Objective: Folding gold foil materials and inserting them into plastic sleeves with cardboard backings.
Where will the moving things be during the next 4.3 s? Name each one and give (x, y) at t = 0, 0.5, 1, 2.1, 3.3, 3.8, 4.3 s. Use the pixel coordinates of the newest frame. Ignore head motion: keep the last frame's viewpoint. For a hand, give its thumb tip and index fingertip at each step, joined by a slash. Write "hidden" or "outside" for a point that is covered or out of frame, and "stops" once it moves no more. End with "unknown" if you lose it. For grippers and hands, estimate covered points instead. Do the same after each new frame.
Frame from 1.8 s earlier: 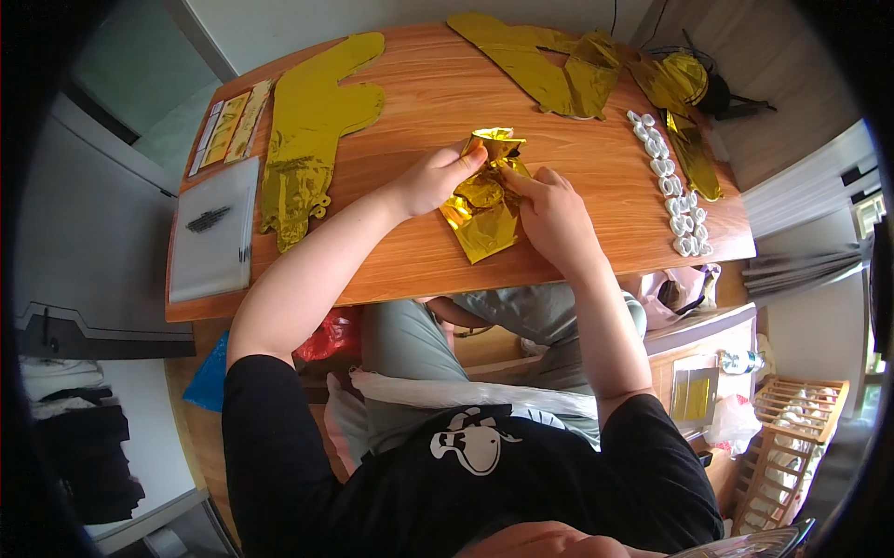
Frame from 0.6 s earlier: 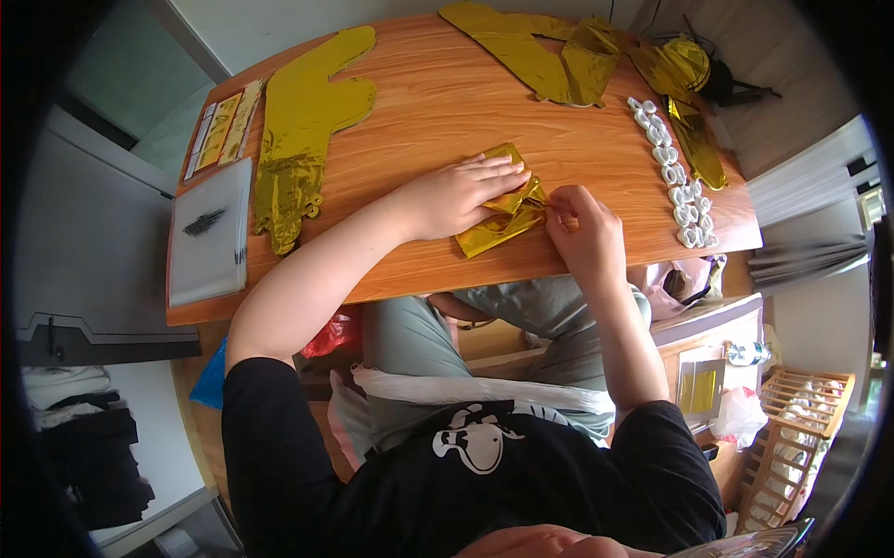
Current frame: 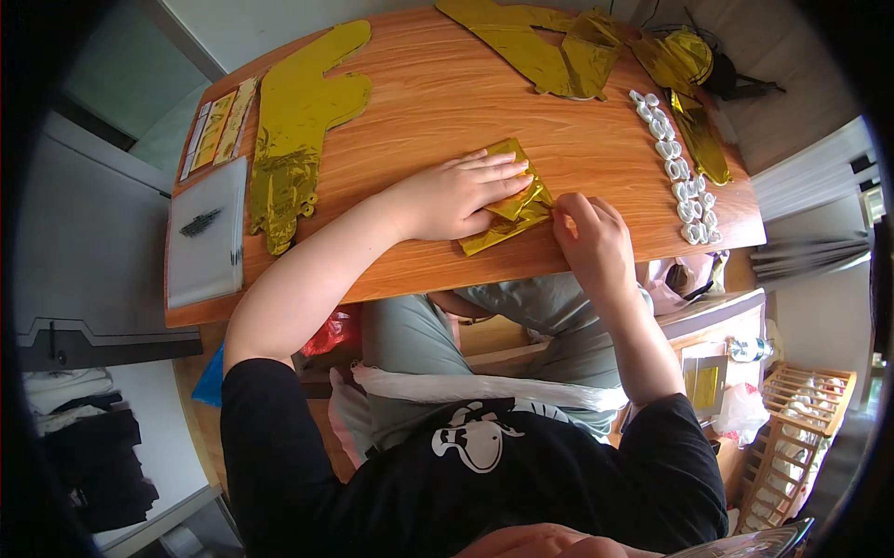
folded gold foil balloon: (506, 201) (502, 206) (498, 212) (482, 204) (478, 191) (487, 192) (478, 195)
right hand: (564, 215)/(563, 207) (568, 239)/(563, 205) (550, 226)/(543, 201) (496, 201)/(506, 186) (497, 169)/(513, 176) (496, 163)/(513, 174) (492, 174)/(508, 178)

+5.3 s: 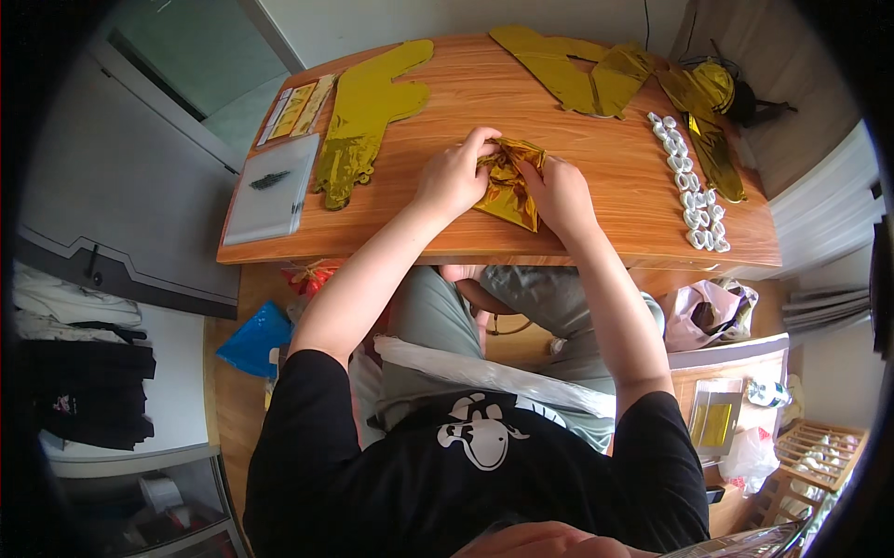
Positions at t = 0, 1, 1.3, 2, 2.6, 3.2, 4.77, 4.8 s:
folded gold foil balloon: (510, 183) (494, 188) (495, 188) (495, 190) (492, 189) (492, 190) (504, 230) (509, 230)
left hand: (486, 165)/(492, 134) (465, 194)/(456, 163) (461, 198)/(456, 170) (460, 250)/(456, 210) (466, 268)/(460, 213) (472, 275)/(454, 215) (320, 115)/(308, 108) (314, 115)/(301, 106)
right hand: (522, 163)/(538, 176) (502, 198)/(498, 168) (492, 199)/(494, 172) (478, 196)/(465, 185) (475, 196)/(470, 190) (478, 196)/(470, 188) (514, 271)/(485, 249) (515, 273)/(485, 253)

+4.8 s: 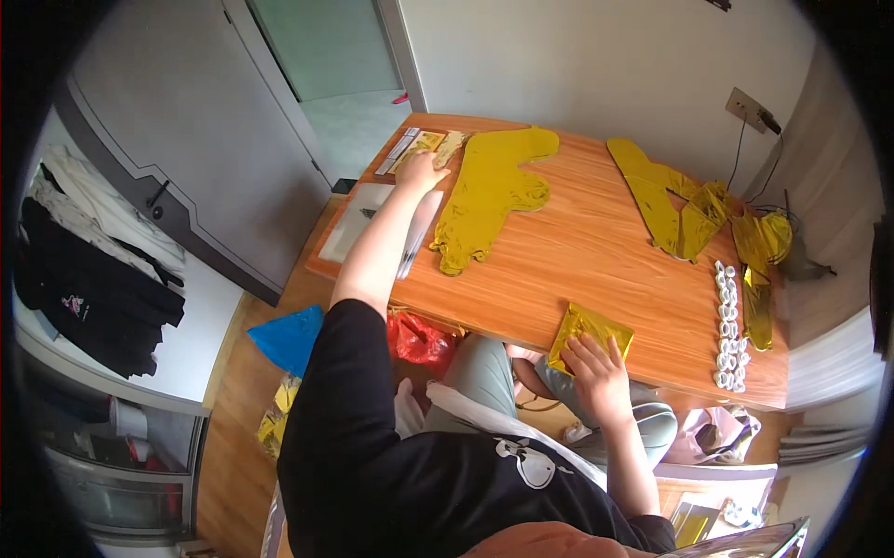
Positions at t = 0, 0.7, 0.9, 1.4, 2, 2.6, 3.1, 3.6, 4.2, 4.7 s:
folded gold foil balloon: (590, 340) (622, 360) (631, 364) (681, 380) (711, 449) (706, 437) (640, 318) (615, 289) (605, 295) (605, 297)
cardboard backing card: (430, 148) (439, 151) (456, 157) (477, 120) (614, 285) (603, 293) stops
small white ribbon coil: (722, 379) (722, 379) (722, 379) (722, 379) (722, 379) (711, 378) (610, 286) hidden hidden hidden
left hand: (446, 165)/(435, 151) (447, 157)/(447, 154) (458, 154)/(462, 152) (434, 133)/(433, 116) (636, 332)/(641, 315) (706, 383)/(704, 377) (583, 284)/(586, 259) (574, 295)/(583, 265) (592, 306)/(611, 269) (581, 320)/(614, 288)
right hand: (581, 375)/(566, 353) (610, 387)/(601, 368) (621, 389)/(610, 370) (691, 399)/(695, 384) (725, 465)/(725, 450) (721, 452)/(727, 437) (663, 315)/(665, 297) (634, 288)/(650, 273) (617, 295)/(627, 277) (601, 318)/(629, 275)

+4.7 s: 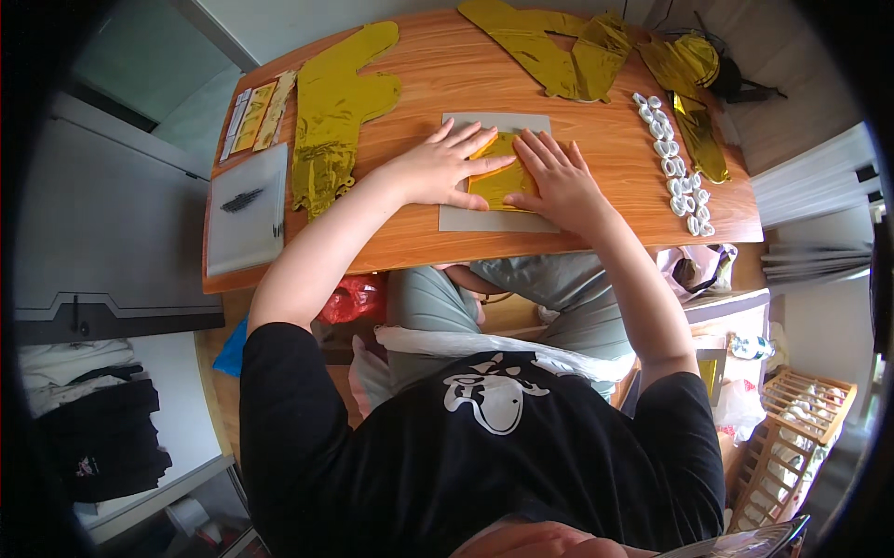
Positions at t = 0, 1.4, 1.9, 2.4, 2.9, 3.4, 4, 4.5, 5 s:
folded gold foil balloon: (503, 173) (514, 177) (514, 173) (497, 171) (508, 167) (508, 165) (507, 165) (517, 188) (557, 178)
cardboard backing card: (496, 172) (496, 172) (496, 172) (496, 172) (496, 172) (496, 172) (496, 172) (506, 190) (548, 175)
clear plastic sleeve: (247, 209) (247, 209) (247, 209) (247, 209) (247, 209) (247, 209) (232, 220) (375, 192) (414, 216)
left hand: (485, 209)/(510, 159) (512, 212)/(531, 174) (513, 206)/(529, 167) (494, 191)/(501, 130) (466, 196)/(469, 110) (253, 231)/(244, 221) (198, 219)/(194, 210) (420, 219)/(390, 194) (489, 224)/(480, 161)
right hand: (508, 198)/(522, 137) (546, 176)/(546, 130) (544, 180)/(549, 132) (479, 165)/(510, 117) (473, 178)/(500, 127) (481, 175)/(504, 128) (483, 175)/(506, 128) (492, 200)/(508, 148) (531, 176)/(568, 141)

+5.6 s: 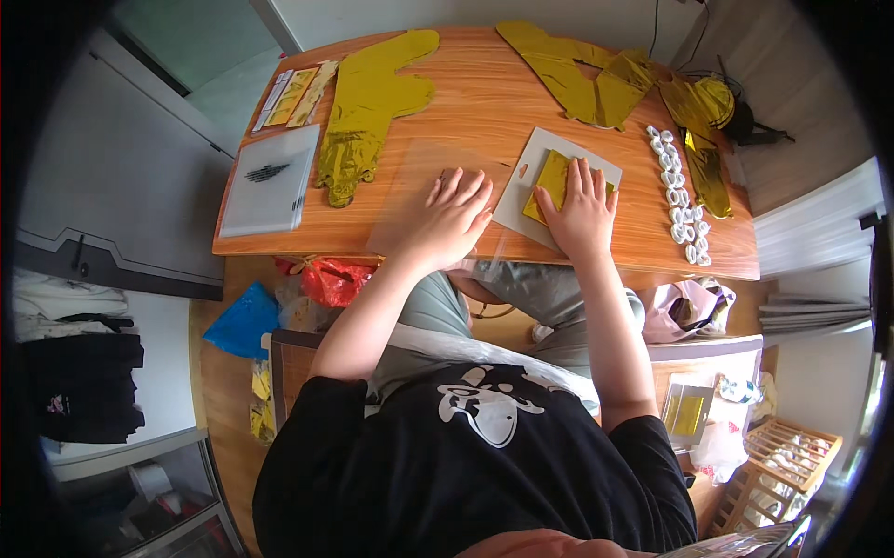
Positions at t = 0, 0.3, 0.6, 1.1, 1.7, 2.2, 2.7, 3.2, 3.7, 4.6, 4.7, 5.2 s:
folded gold foil balloon: (566, 197) (565, 198) (561, 212) hidden hidden (538, 201) (509, 199) (491, 200) (479, 194) (490, 232) (492, 232) (521, 280)
cardboard backing card: (557, 194) (557, 196) (553, 208) hidden hidden (532, 199) (507, 199) (480, 198) (468, 193) (486, 227) (488, 227) (517, 271)
clear plastic sleeve: (437, 204) (449, 203) (461, 198) (459, 196) (459, 190) (464, 187) (472, 195) (476, 197) (467, 193) (489, 229) (491, 229) (518, 272)
left hand: (491, 220)/(489, 181) (507, 198)/(491, 162) (516, 197)/(500, 157) (509, 189)/(494, 152) (514, 189)/(499, 151) (516, 187)/(509, 153) (501, 203)/(492, 153) (506, 206)/(501, 159) unknown

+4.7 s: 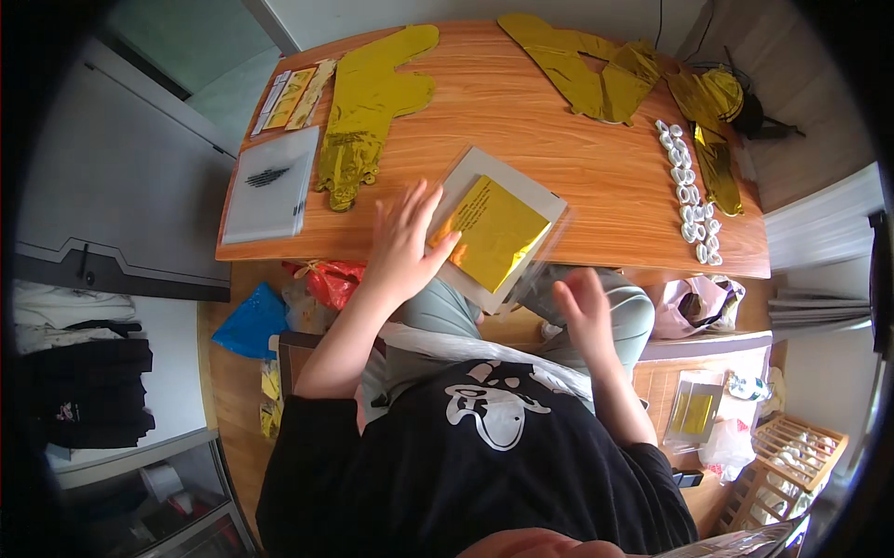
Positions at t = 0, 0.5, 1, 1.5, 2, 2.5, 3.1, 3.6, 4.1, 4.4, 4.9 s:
folded gold foil balloon: (496, 233) (528, 281) (547, 295) (545, 293) (540, 279) (544, 227) (544, 225) (544, 226) (541, 225) (537, 220) (547, 213)
cardboard backing card: (492, 229) (523, 273) (537, 284) (536, 282) (536, 269) (543, 224) (542, 222) (543, 223) (540, 222) (537, 219) (542, 211)
clear plastic sleeve: (494, 232) (525, 275) (541, 285) (539, 283) (541, 270) (545, 228) (544, 226) (545, 227) (542, 226) (539, 223) (544, 215)
left hand: (460, 240)/(444, 190) (436, 270)/(431, 248) (457, 248)/(463, 247) (462, 243)/(474, 245) (466, 239)/(474, 220) (532, 197)/(529, 153) (530, 209)/(533, 168) (533, 214)/(535, 169) (532, 215)/(535, 167) (536, 199)/(531, 158) (562, 220)/(581, 185)
right hand: (552, 289)/(559, 278) (567, 296)/(556, 291) (594, 310)/(583, 307) (598, 305)/(588, 300) (597, 289)/(586, 291) (568, 266)/(562, 262) (550, 290)/(563, 261) (552, 289)/(571, 254) (525, 303)/(541, 252) (519, 299)/(537, 246) (517, 287)/(540, 238)

